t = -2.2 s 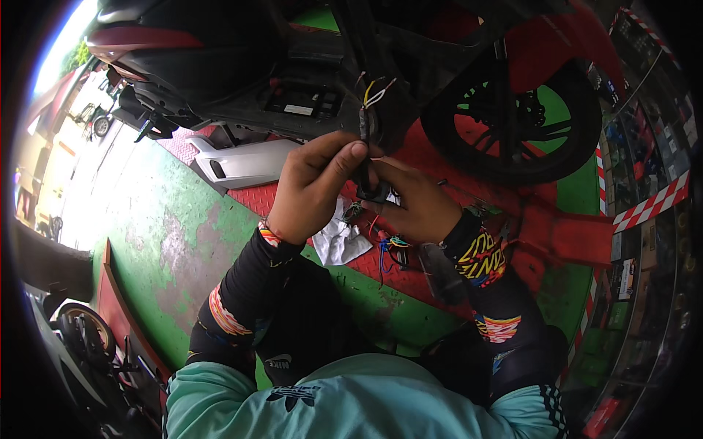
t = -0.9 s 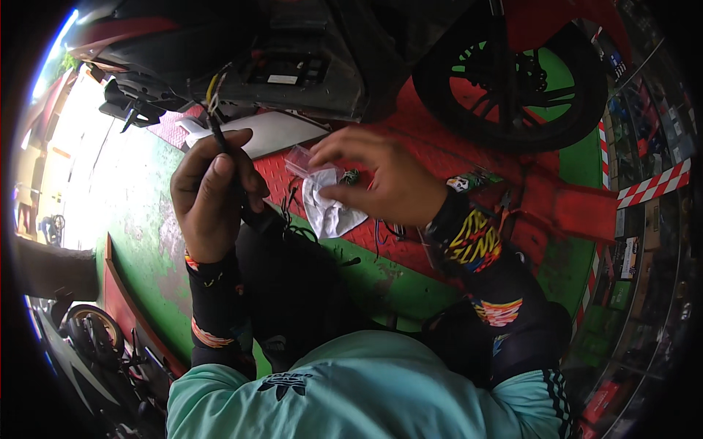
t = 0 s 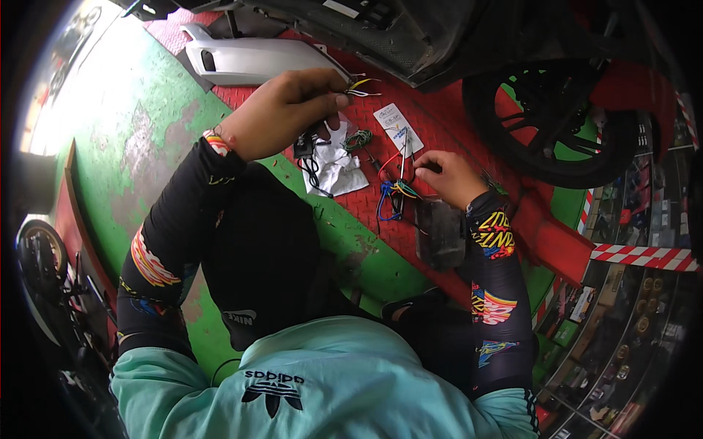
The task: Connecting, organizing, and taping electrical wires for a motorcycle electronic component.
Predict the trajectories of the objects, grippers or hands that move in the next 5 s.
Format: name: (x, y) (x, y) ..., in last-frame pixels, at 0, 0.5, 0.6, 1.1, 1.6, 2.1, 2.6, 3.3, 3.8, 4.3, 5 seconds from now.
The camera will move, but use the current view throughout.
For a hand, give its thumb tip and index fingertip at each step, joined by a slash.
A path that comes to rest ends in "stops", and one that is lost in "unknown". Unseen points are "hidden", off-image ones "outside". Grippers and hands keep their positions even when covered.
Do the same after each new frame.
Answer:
black switch with sleeved cable: (312, 132) (323, 147) (326, 145) (336, 169) (358, 187) (334, 159) (331, 158) (335, 160) (347, 166) (354, 177) (358, 183)
left hand: (344, 101)/(346, 100) (366, 121)/(359, 119) (364, 120)/(357, 120) (373, 143)/(370, 139) (395, 145)/(391, 142) (368, 118)/(355, 126) (369, 125)/(348, 134) (368, 125)/(349, 130) (375, 122)/(367, 132) (382, 146)/(376, 153) (380, 156)/(375, 148)
right hand: (417, 175)/(418, 170) (418, 149)/(425, 134) (414, 149)/(420, 139) (417, 148)/(416, 134) (415, 144)/(413, 144) (431, 155)/(425, 158) (407, 153)/(403, 162) (406, 156)/(409, 159) (400, 165)/(403, 161) stops

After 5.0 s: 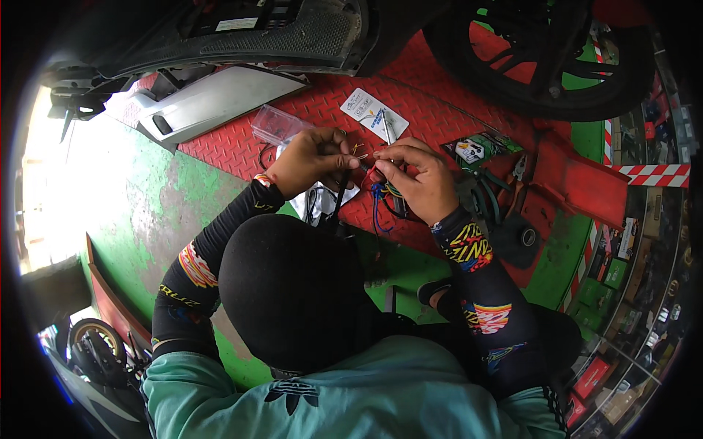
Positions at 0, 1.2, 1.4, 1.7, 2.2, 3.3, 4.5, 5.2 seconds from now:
left hand: (353, 161)/(345, 152) (358, 168)/(355, 155) (358, 168)/(356, 154) (359, 164)/(357, 141) (364, 167)/(366, 166) (371, 171)/(368, 166) (367, 179)/(363, 172) (369, 180)/(363, 176)
right hand: (381, 165)/(380, 159) (378, 162)/(377, 156) (378, 161)/(379, 155) (378, 161)/(382, 157) (378, 157)/(382, 156) (380, 161)/(386, 156) (393, 159)/(389, 164) (391, 175)/(380, 164)

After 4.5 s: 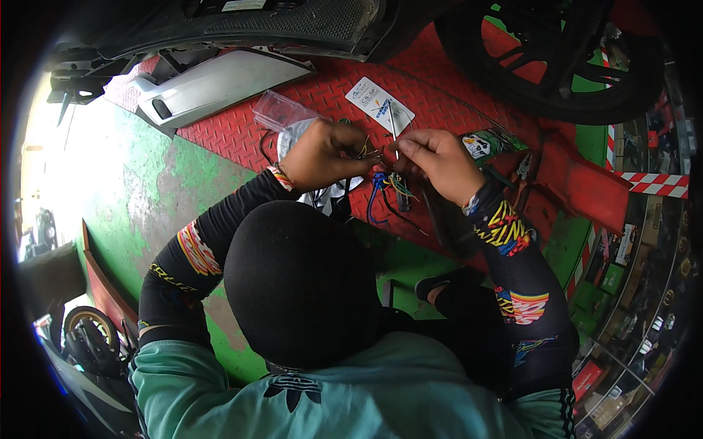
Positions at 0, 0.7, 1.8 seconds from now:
right hand: (399, 149)/(395, 153) (396, 164)/(386, 152) (405, 155)/(402, 152)

